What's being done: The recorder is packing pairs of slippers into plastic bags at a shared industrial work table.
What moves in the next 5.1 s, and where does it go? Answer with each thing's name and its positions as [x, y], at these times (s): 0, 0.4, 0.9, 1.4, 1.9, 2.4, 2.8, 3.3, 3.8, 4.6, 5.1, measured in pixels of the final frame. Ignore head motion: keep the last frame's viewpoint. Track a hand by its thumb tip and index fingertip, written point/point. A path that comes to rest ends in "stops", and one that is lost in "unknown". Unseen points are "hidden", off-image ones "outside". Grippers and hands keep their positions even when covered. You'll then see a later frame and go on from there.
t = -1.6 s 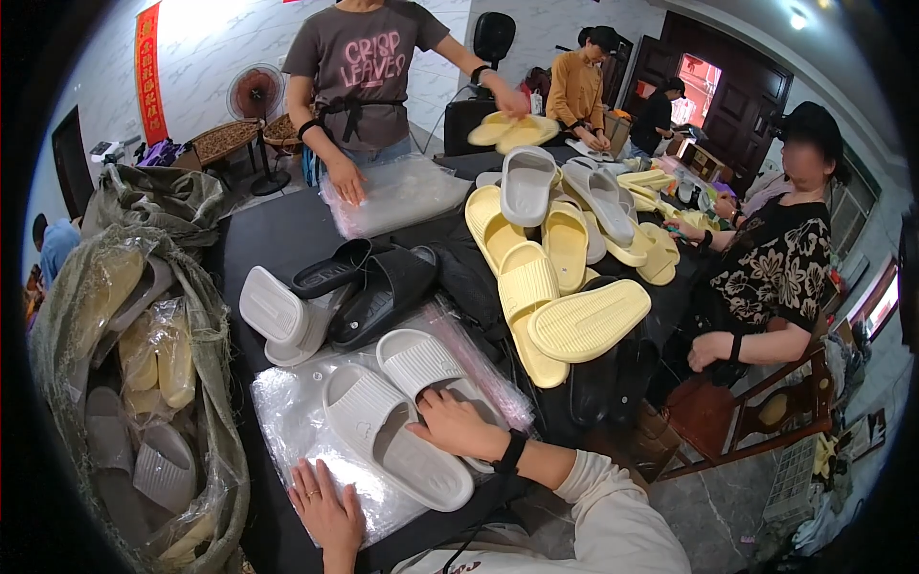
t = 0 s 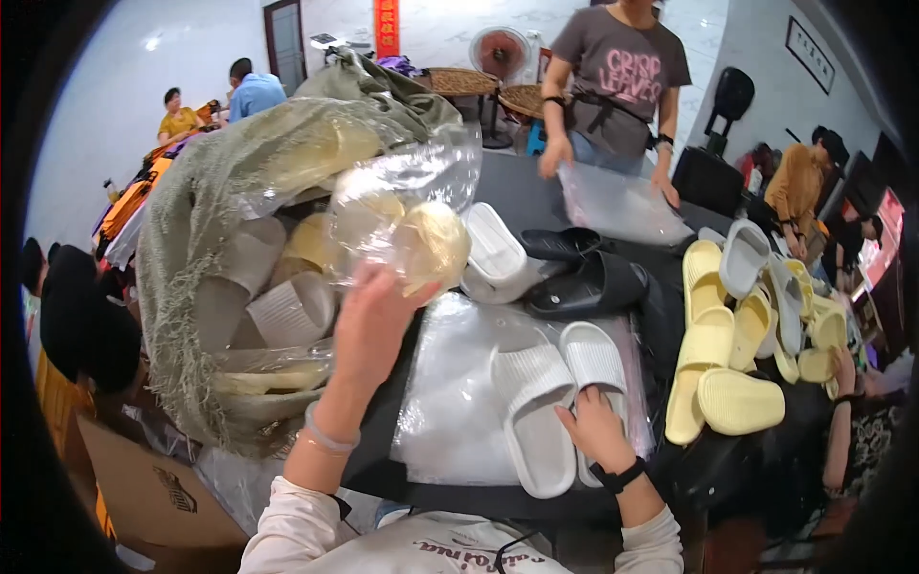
pair of light grey slippers: [560, 406] [560, 406] [574, 407] [724, 259] [753, 298] stops
pair of yellow slippers: [402, 237] [476, 275] [470, 339] [449, 341] [450, 336] [503, 363] [504, 396] [480, 398] [510, 388] stops
clear plastic bag: [405, 212] [452, 238] [449, 325] [437, 325] [441, 315] [526, 348] [525, 379] [490, 402] [534, 404] [523, 405] [530, 398]
left hand: [389, 274]/[394, 272] [344, 299]/[348, 327] [407, 378]/[416, 371] [399, 381]/[397, 371] [393, 369]/[388, 360] [416, 294]/[435, 293] [490, 300]/[501, 309] [482, 341]/[486, 334] [529, 306]/[528, 289] [398, 438]/[385, 455] [402, 446]/[387, 444]
right hand: [561, 413]/[582, 398] [561, 413]/[581, 402] [571, 394]/[585, 400] [764, 259]/[752, 280] [656, 401]/[654, 356] [613, 414]/[586, 392] [570, 452]/[550, 457] [505, 471]/[494, 463] [516, 500]/[496, 496] [608, 447]/[591, 463] [643, 453]/[643, 459]

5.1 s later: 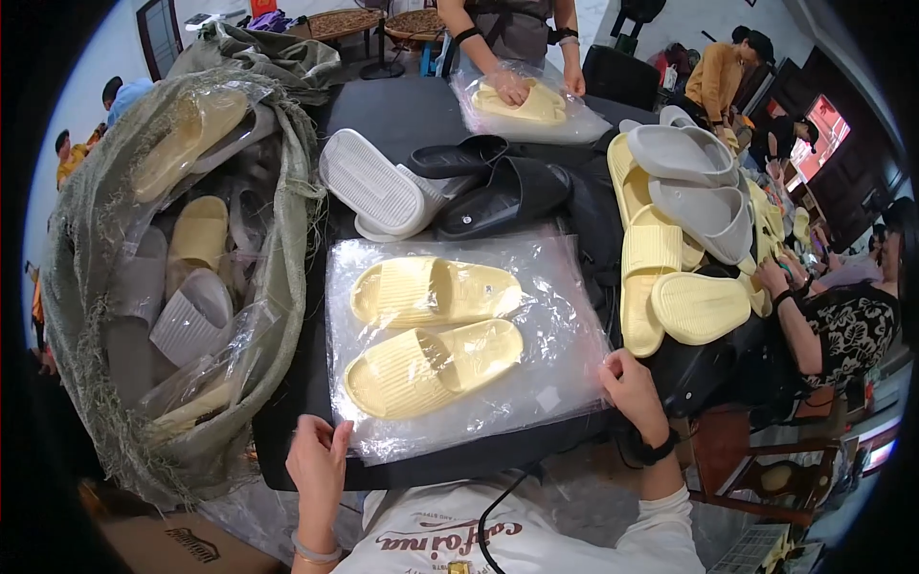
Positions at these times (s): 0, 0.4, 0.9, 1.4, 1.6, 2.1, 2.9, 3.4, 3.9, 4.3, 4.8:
pair of yellow slippers: [434, 333] [434, 333] [426, 340] [552, 337] [596, 312] hidden hidden [540, 284] [545, 278] [576, 198] [542, 170]
clear plastic bag: [459, 339] [459, 342] [450, 345] [452, 350] [458, 332] [468, 344] [447, 352] stops
left hand: [344, 431]/[328, 434] [382, 414]/[346, 372] [389, 416]/[343, 374] [405, 418]/[353, 374] [406, 416]/[352, 372] [397, 385]/[368, 369] [396, 377]/[378, 341] stops
right hand: [602, 369]/[603, 376] [535, 384]/[511, 356] [431, 353]/[418, 326] [571, 347]/[568, 323] [619, 319]/[613, 291] unknown

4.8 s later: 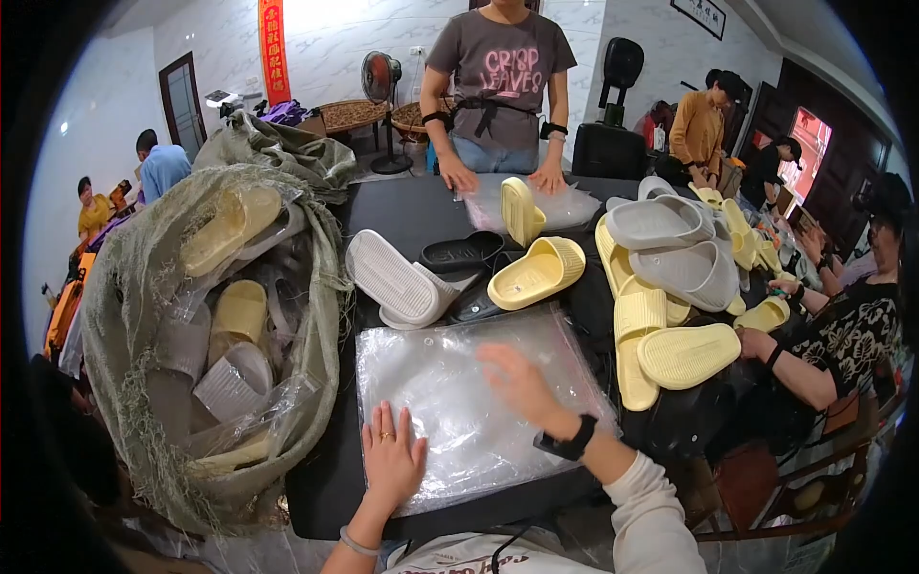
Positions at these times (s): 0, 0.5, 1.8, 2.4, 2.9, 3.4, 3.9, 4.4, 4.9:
pair of light grey slippers: [205, 377] [205, 377] [214, 379] [198, 284] [448, 326] [478, 366] [477, 358] [470, 382] [460, 377]
clear plastic bag: [205, 375] [205, 375] [213, 376] [198, 284] [451, 359] [473, 390] [485, 384] [485, 393] [474, 387]
left hand: [422, 442]/[403, 412] [426, 438]/[405, 409] [218, 388]/[191, 393] [139, 315]/[159, 307] [420, 341]/[414, 328] [419, 383]/[380, 359] [395, 356]/[420, 362] [460, 456]/[453, 441] [390, 447]/[393, 450]
right hand: [484, 372]/[479, 355] [483, 411]/[475, 392] [483, 411]/[474, 390] [474, 413]/[468, 391] [479, 414]/[471, 392] [481, 399]/[479, 376] [494, 401]/[496, 380] [506, 400]/[507, 382] [547, 359]/[545, 336]

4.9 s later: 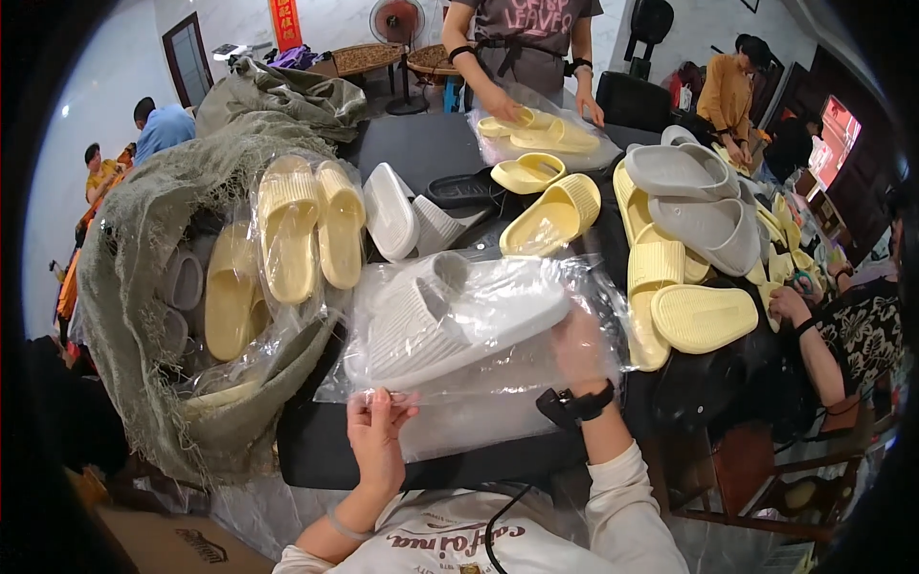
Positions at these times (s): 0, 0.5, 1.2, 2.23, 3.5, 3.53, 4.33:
pair of light grey slippers: [459, 319] [456, 337] [456, 337] [532, 320] [736, 286] [712, 289] [488, 320]
clear plastic bag: [474, 330] [474, 350] [470, 342] [463, 345] [463, 343] [456, 346] [468, 349]
left hand: [380, 393]/[384, 395] [358, 400]/[352, 377] [399, 391]/[362, 358] [417, 397]/[372, 363] [428, 369]/[418, 339] [433, 374]/[422, 339] [429, 391]/[404, 350]
right hand: [555, 305]/[555, 281] [590, 321]/[592, 305] [585, 315]/[563, 311] [546, 323]/[535, 306] [633, 324]/[613, 298] [624, 325]/[603, 300] [510, 351]/[530, 326]

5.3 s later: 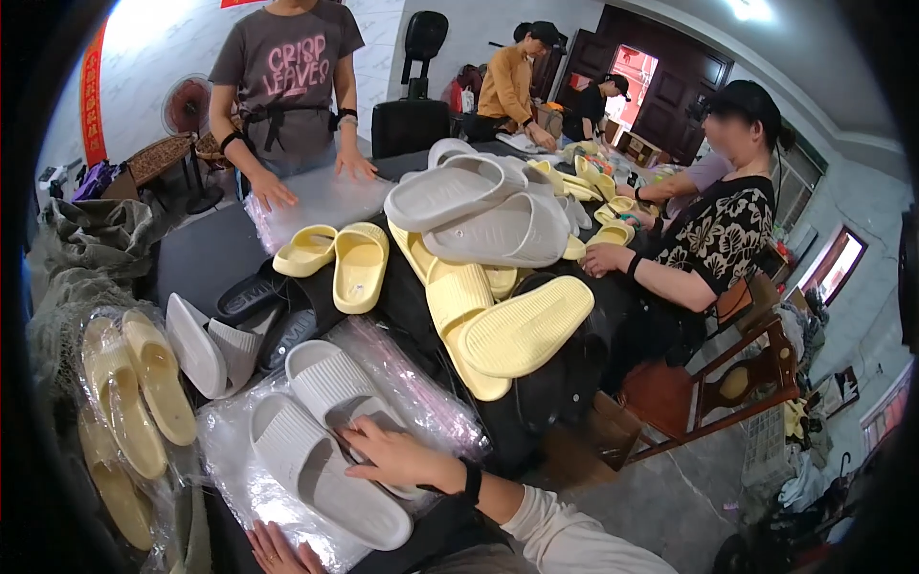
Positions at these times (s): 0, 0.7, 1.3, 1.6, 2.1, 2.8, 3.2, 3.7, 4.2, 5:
right hand: [351, 472]/[345, 428] [352, 468]/[343, 429] [370, 434]/[362, 415] [392, 392]/[377, 397] [386, 398]/[372, 397] [384, 403]/[370, 403] [384, 403]/[372, 402] [386, 401]/[373, 399] [383, 398]/[369, 399] [381, 405]/[365, 402]

